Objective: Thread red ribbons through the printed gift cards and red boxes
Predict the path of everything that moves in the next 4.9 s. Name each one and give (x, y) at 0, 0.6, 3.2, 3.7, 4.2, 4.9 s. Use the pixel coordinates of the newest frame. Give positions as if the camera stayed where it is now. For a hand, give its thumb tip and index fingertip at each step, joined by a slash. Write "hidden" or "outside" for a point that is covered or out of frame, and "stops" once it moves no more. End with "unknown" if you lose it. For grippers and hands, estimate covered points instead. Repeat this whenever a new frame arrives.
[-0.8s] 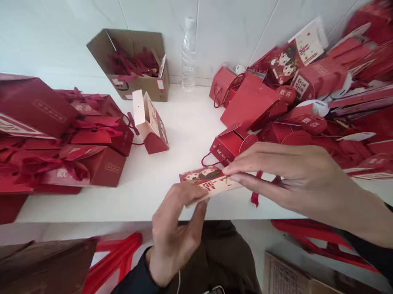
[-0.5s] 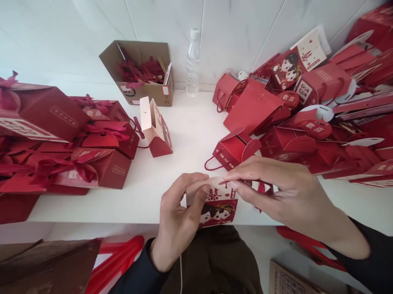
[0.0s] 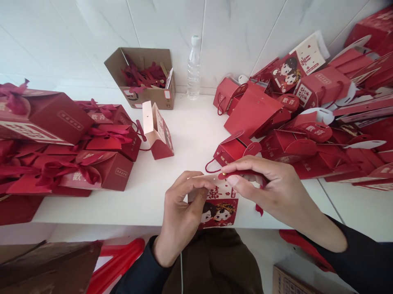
cream and red cartoon couple gift box: (217, 203) (216, 207) (227, 201) (220, 196) (222, 197) (212, 196)
dark red ribbon strap: (236, 176) (252, 203) hidden (254, 199) (264, 208) (236, 198)
left hand: (207, 186)/(216, 190) (209, 192)/(203, 177) (226, 215)/(229, 213) (229, 218)/(231, 214) (224, 214)/(226, 209) (223, 213)/(226, 209)
right hand: (230, 176)/(223, 175) (231, 194)/(228, 200) unknown

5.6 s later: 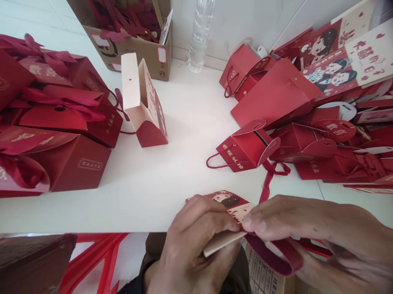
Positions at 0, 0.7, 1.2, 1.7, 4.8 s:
cream and red cartoon couple gift box: (228, 212) (226, 210) (223, 216) (228, 214) (165, 70)
dark red ribbon strap: (279, 257) (276, 248) (268, 253) (263, 249) hidden
left hand: (241, 232)/(244, 231) (235, 233)/(242, 236) (238, 235)/(240, 229) (240, 234)/(240, 235) (144, 40)/(142, 45)
right hand: (273, 249)/(258, 234) (268, 252)/(244, 227) (254, 254)/(237, 232) (247, 240)/(244, 228) unknown

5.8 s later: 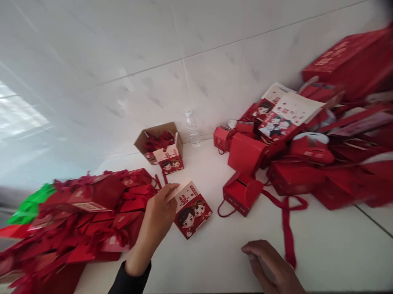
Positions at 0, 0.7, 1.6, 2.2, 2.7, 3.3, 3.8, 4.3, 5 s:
cream and red cartoon couple gift box: (190, 210) (192, 212) (192, 212) (192, 212) (192, 212) (192, 212) (192, 212) (192, 212) (200, 224)
dark red ribbon strap: hidden hidden hidden (141, 118) (233, 218) (253, 254) (263, 285) outside (256, 258)
left hand: (177, 199)/(181, 187) (152, 191)/(158, 187) (164, 141)/(162, 141) (140, 119)/(141, 118) (233, 223)/(225, 227) (255, 254)/(251, 252) (257, 254)/(256, 258) (260, 270)/(257, 278) (190, 230)/(191, 222)
right hand: (255, 259)/(247, 257) (295, 244)/(286, 233) unknown

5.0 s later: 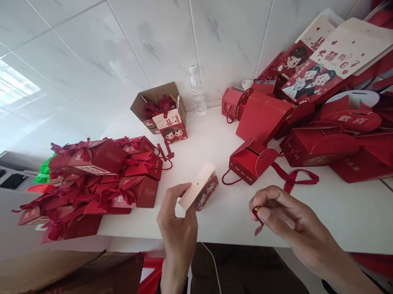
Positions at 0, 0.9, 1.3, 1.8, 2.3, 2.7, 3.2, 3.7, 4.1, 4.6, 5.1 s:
cream and red cartoon couple gift box: (200, 189) (214, 198) (215, 196) (208, 198) (209, 198) (211, 197) (214, 200) (216, 203) (215, 200) stops
dark red ribbon strap: (259, 220) (237, 211) (248, 205) (246, 207) (242, 213) (245, 219) (238, 202) (215, 189) (222, 186) stops
left hand: (190, 194)/(191, 186) (201, 199)/(203, 197) (208, 206)/(211, 205) (215, 220)/(225, 220) (218, 224)/(226, 223) (220, 224)/(226, 226) (216, 214)/(221, 208) (208, 195)/(212, 196) (206, 191)/(208, 191) (204, 189)/(208, 189) (204, 191)/(207, 193)
right hand: (257, 207)/(255, 210) (229, 201)/(227, 202) (228, 191)/(224, 189) (224, 203)/(212, 206) (221, 212)/(215, 216) (223, 217)/(223, 226) (225, 205)/(217, 206) (220, 202)/(216, 200) (219, 208)/(210, 191) (219, 209)/(202, 190) (222, 208)/(204, 193)

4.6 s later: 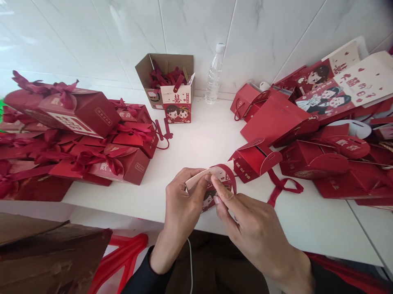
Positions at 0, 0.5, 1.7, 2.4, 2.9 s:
dark red ribbon strap: (229, 173) (228, 173) (228, 172) (221, 163) (219, 150)
right hand: (222, 197)/(210, 174) (224, 196)/(209, 178) (223, 195)/(208, 177) (222, 179)/(218, 167) (230, 154)/(226, 151)

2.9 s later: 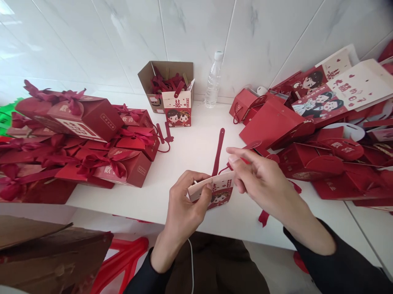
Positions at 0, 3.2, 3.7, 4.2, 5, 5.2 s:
cream and red cartoon couple gift box: (215, 190) hidden hidden (233, 230) (231, 221) (231, 218)
dark red ribbon strap: (218, 154) hidden hidden hidden (237, 179) (236, 178)

